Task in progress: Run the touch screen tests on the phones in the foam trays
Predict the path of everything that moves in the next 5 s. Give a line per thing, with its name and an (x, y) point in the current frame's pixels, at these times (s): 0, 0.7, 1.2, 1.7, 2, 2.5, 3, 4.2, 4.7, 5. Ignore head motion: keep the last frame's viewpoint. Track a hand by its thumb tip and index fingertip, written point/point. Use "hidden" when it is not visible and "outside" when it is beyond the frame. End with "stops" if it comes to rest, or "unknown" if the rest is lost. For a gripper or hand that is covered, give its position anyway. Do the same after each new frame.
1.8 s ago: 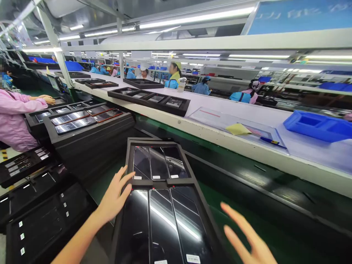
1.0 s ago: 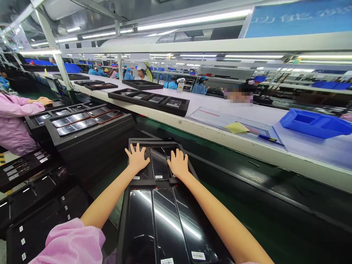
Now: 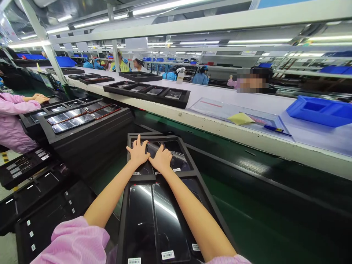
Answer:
left hand: (147, 153)/(146, 143) (152, 206)/(155, 203) (150, 217)/(153, 212) (150, 219)/(152, 217) (150, 221)/(153, 217) (150, 219)/(153, 215) (151, 223)/(152, 215) (151, 224)/(153, 214) (132, 234)/(138, 229) (132, 244)/(137, 237)
right hand: (149, 155)/(162, 146) (167, 156)/(178, 142) (166, 156)/(179, 140) (167, 153)/(179, 138) (182, 184)/(188, 170) (186, 209)/(195, 189) (183, 200)/(193, 182) (183, 203)/(196, 182) (216, 215)/(206, 211) (209, 218)/(202, 224)

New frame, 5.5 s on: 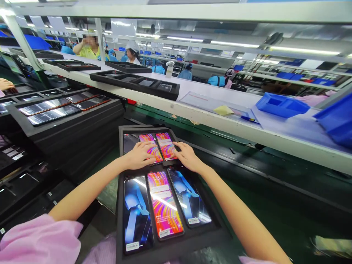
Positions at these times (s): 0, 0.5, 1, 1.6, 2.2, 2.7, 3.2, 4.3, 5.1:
left hand: (152, 160)/(153, 161) (137, 148)/(138, 149) (135, 148)/(137, 151) (142, 145)/(141, 146) (141, 143)/(141, 146) (138, 138)/(142, 143) (141, 141)/(142, 147) stops
right hand: (175, 152)/(171, 157) (159, 141)/(156, 150) (168, 169)/(164, 171) (176, 139)/(170, 142) (177, 138)/(171, 141) (177, 139)/(172, 141) (177, 138)/(172, 142) (153, 155)/(149, 159) (199, 182)/(185, 182)

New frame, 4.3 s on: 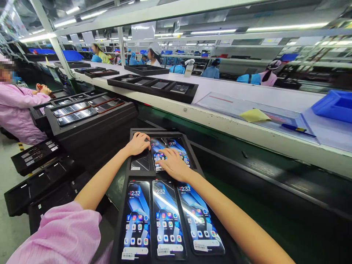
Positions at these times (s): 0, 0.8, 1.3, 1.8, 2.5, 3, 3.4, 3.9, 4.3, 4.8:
right hand: (160, 162)/(155, 165) (209, 202)/(193, 198) (189, 250)/(176, 236) (132, 263)/(127, 244) (175, 161)/(170, 164) (192, 158)/(186, 161) (216, 199)/(200, 200) (209, 247)/(192, 235) (168, 249)/(158, 239) (170, 187)/(162, 185)

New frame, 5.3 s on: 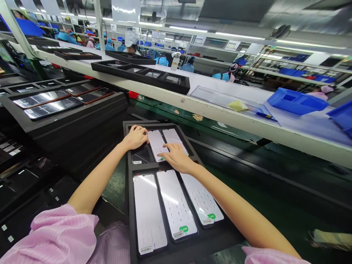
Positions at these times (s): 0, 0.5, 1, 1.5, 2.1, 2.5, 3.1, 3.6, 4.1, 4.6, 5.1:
right hand: (165, 153)/(158, 157) (168, 151)/(161, 156) (172, 146)/(164, 151) (163, 148)/(156, 153) (178, 143)/(170, 149) (188, 145)/(178, 150) (177, 146)/(169, 152) (166, 153)/(158, 157) (165, 153)/(159, 156) (187, 144)/(177, 149) (168, 153)/(160, 154)

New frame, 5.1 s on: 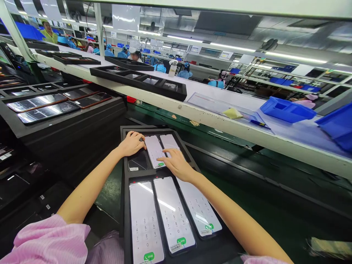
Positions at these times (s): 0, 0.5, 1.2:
right hand: (165, 159)/(157, 161) (166, 151)/(157, 155) (163, 158)/(155, 162)

